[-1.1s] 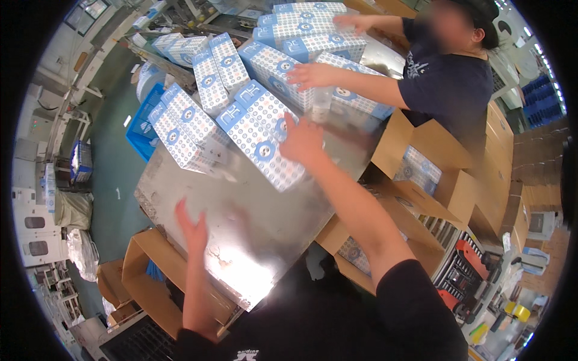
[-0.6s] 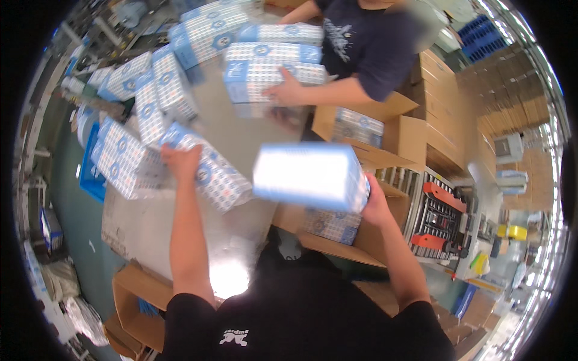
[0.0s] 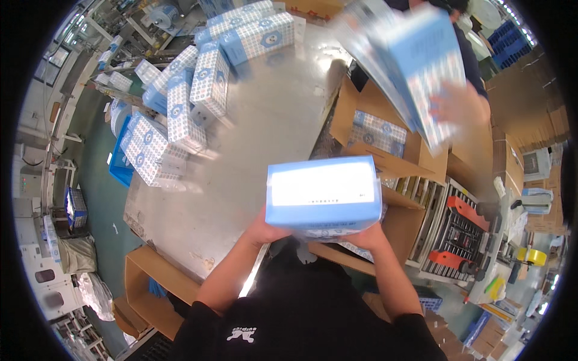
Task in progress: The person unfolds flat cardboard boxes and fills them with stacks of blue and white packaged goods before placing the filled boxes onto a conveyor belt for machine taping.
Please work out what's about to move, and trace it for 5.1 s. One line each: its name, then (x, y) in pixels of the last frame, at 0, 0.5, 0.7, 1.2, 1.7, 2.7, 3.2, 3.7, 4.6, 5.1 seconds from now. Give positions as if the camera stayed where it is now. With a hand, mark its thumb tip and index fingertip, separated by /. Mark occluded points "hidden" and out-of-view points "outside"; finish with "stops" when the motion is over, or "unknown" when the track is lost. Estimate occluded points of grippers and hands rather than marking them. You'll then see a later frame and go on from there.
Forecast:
blue and white tissue pack: (334, 217) (344, 245) (344, 245) (344, 245) (344, 245) hidden hidden hidden hidden hidden
blue and white tissue pack: (322, 195) (359, 218) (365, 223) (354, 220) (351, 222) hidden hidden hidden hidden hidden
blue and white tissue pack: (161, 152) (151, 139) (166, 131) (211, 161) (373, 202) (378, 233) hidden hidden hidden hidden
brown cardboard box: (370, 235) (370, 235) (370, 235) (370, 235) (370, 235) (378, 234) (382, 225) (377, 222) (410, 210) (417, 213)
left hand: (284, 221)/(272, 177) (167, 141)/(148, 142) (169, 144)/(150, 143) (224, 215)/(213, 195) (340, 198)/(368, 185) (353, 244)/(361, 231) (400, 214)/(407, 201) (347, 205)/(342, 188) (377, 191)/(368, 183) (386, 198)/(375, 184)
right hand: (336, 237)/(356, 186) (373, 241)/(370, 223) (364, 241)/(366, 217) (356, 238)/(361, 215) (357, 245)/(357, 229) (371, 264)/(379, 242) (391, 245)/(418, 236) (406, 227)/(401, 229) (436, 198)/(430, 203) (429, 201)/(442, 199)

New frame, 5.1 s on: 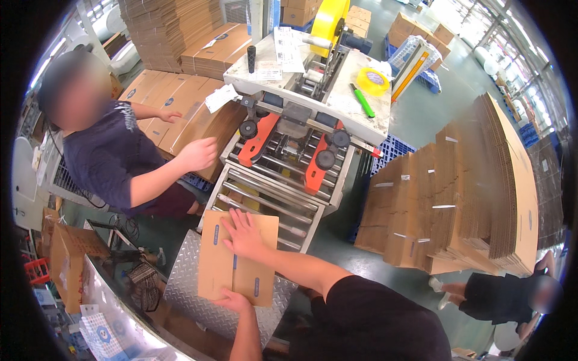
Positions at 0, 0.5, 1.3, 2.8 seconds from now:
brown cardboard box: (238, 257) (239, 253) (274, 176) (287, 146)
left hand: (223, 287)/(211, 293) (218, 281)/(212, 283) (250, 200)/(234, 211) (277, 298)/(272, 290)
right hand: (225, 239)/(224, 216) (232, 212)/(244, 210) (259, 169)/(264, 150) (319, 268)/(315, 257)

